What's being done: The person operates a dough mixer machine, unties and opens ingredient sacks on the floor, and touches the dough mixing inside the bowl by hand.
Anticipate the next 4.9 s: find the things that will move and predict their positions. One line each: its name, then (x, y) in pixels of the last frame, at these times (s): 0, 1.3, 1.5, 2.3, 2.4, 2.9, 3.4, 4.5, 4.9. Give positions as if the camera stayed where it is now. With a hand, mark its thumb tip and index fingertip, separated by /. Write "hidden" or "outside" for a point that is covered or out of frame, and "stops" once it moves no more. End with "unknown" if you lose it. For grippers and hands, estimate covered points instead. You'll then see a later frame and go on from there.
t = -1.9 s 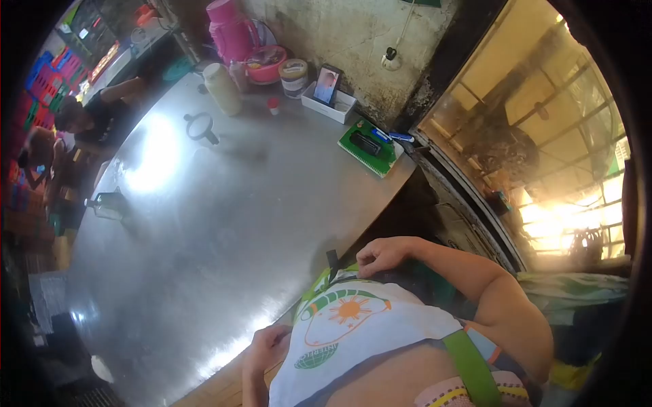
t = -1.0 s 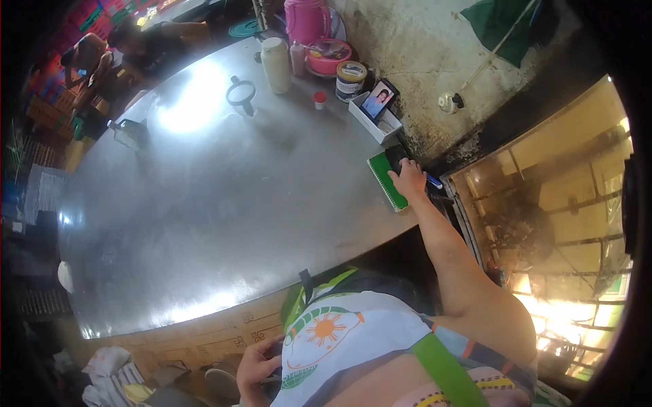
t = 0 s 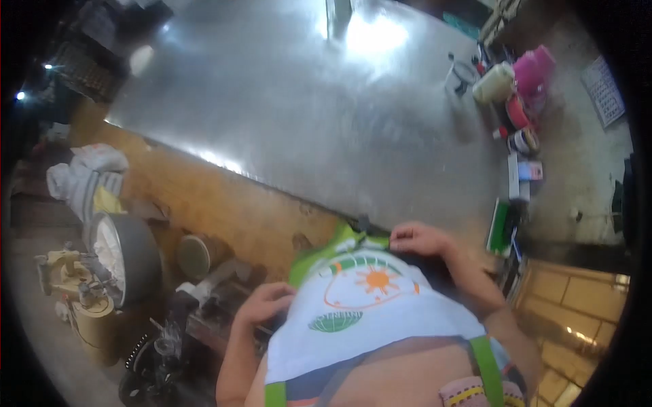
left hand: (293, 300)/(297, 297) (260, 238)/(266, 240) (230, 249)/(239, 241) (154, 250)/(158, 243) (141, 236)/(144, 231) (108, 195)/(111, 193) (17, 170)/(16, 174) (19, 183)/(16, 188) (38, 215)/(36, 219)
right hand: (395, 248)/(394, 249) (379, 270)/(376, 268) (299, 207)/(289, 193) (28, 185)/(17, 171) (26, 166)/(17, 153) (30, 132)/(24, 126) (28, 127)/(24, 124) (27, 172)/(24, 174) (25, 199)/(23, 201)

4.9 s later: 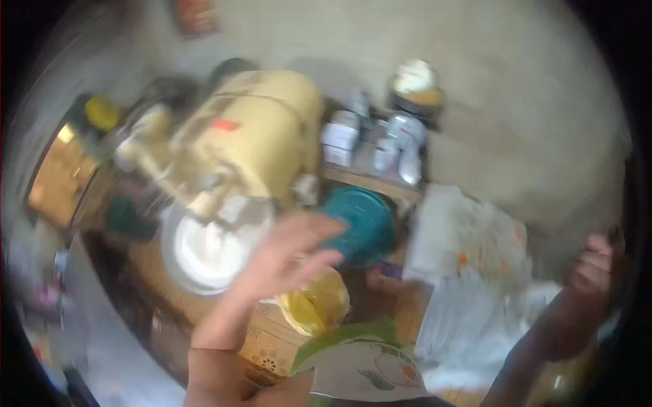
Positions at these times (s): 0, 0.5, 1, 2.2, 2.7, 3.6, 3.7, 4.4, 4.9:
left hand: (336, 256)/(340, 229) (340, 288)/(332, 274) (344, 298)/(335, 287) (282, 66)/(270, 62) (282, 68)/(269, 60) (280, 68)/(266, 65) (279, 67)/(264, 65) (356, 163)/(349, 157) (364, 306)/(355, 308)
right hand: (541, 306)/(562, 275) (392, 248)/(389, 244) (382, 260)/(379, 256) (309, 198)/(309, 197) (293, 66)/(294, 70) (305, 37)/(302, 37) (305, 24)/(302, 21) (413, 197)/(412, 197) (410, 161)/(421, 163)

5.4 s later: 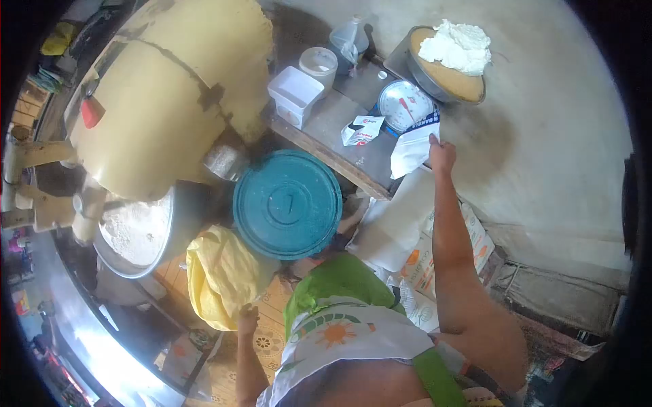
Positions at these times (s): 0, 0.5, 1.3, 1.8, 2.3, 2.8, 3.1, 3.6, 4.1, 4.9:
white paper packet with blue print: (414, 149) (396, 149) (387, 151) (387, 151) (387, 151) (387, 151) (387, 151) hidden hidden hidden
left hand: (256, 309)/(251, 304) (257, 309)/(253, 305) (260, 300)/(253, 298) (256, 314)/(248, 312) (251, 357)/(251, 355) (277, 368)/(278, 365) (299, 376)/(299, 374) (317, 372)/(317, 369) (304, 395)/(306, 391) (325, 397)/(328, 391)
right hand: (431, 133)/(434, 142) (411, 138)/(414, 148) (394, 174)/(389, 169) (372, 191)/(372, 188) (287, 263)/(280, 259) (256, 285)/(260, 280) (252, 296)/(258, 291) (238, 320)/(239, 312) (237, 370)/(235, 363) outside

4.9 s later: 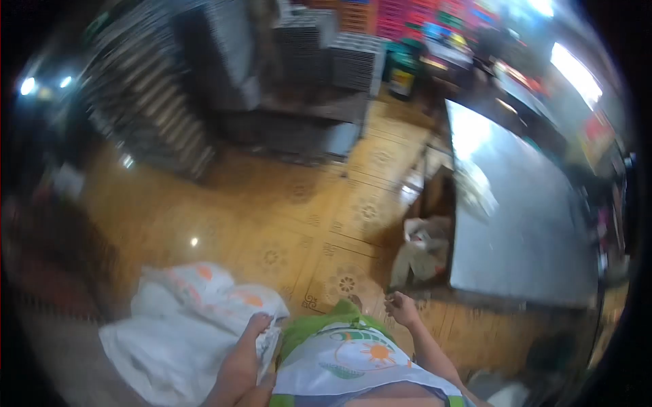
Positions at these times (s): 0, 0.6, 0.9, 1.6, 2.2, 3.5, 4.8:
left hand: (272, 317)/(270, 322) (281, 341)/(284, 347) (263, 329)/(266, 334) (256, 321)/(257, 323) (227, 284)/(230, 288) (153, 263)/(154, 264) (148, 266)/(150, 267)
right hand: (387, 303)/(387, 302) (336, 249)/(335, 249) (294, 244)/(297, 247) (202, 225)/(203, 226) (168, 242)/(173, 239) (148, 257)/(149, 258) (148, 260)/(150, 261)

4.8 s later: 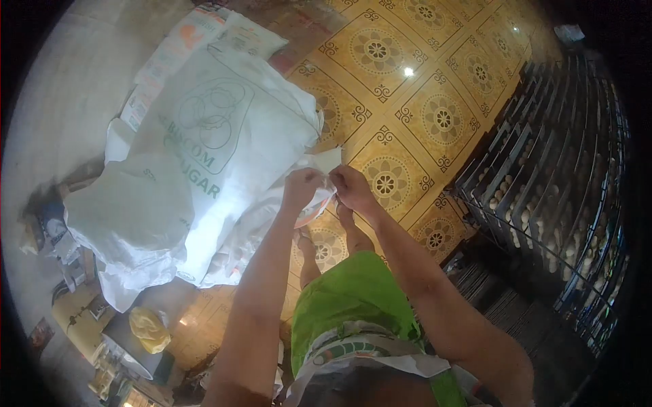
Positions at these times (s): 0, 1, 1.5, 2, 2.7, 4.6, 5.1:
white flour sack with orange and green print: (316, 191) (316, 190) (317, 190) (315, 189) (312, 188) (291, 201) (291, 201)
left hand: (319, 178)/(320, 176) (320, 178)/(321, 177) (319, 178)/(319, 176) (319, 188)/(317, 185) (301, 199)/(304, 192) (156, 304)/(160, 305) (124, 396)/(129, 398)
right hand: (335, 178)/(332, 180) (331, 180)/(333, 182) (331, 179)/(333, 183) (319, 181)/(320, 184) (311, 143)/(339, 158) (432, 180)/(436, 170) (537, 260)/(545, 255)

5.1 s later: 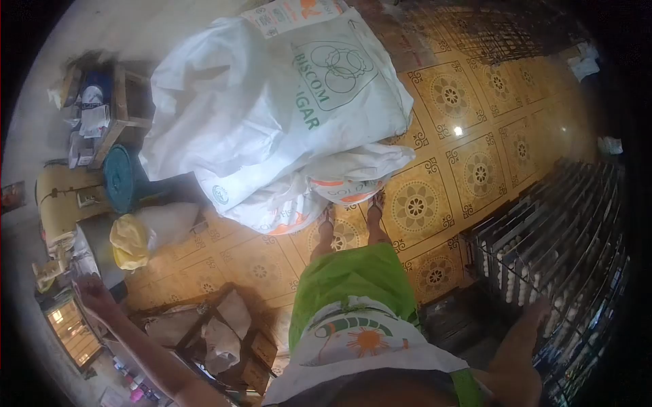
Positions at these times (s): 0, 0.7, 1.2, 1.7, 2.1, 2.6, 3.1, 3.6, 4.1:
left hand: (78, 280)/(83, 286) (170, 316)/(158, 303) (326, 266)/(332, 265) (325, 183)/(319, 164) (325, 173)/(321, 175) (325, 173)/(322, 174) (323, 175)/(322, 176) (323, 175)/(321, 176) (303, 170)/(302, 170)
right hand: (532, 299)/(539, 296) (368, 234)/(367, 234) (340, 257)/(338, 252) (348, 169)/(352, 162) (344, 190)/(340, 189) (344, 178)/(343, 179) (333, 178)/(333, 179) (329, 179)/(330, 182) (426, 194)/(427, 204)

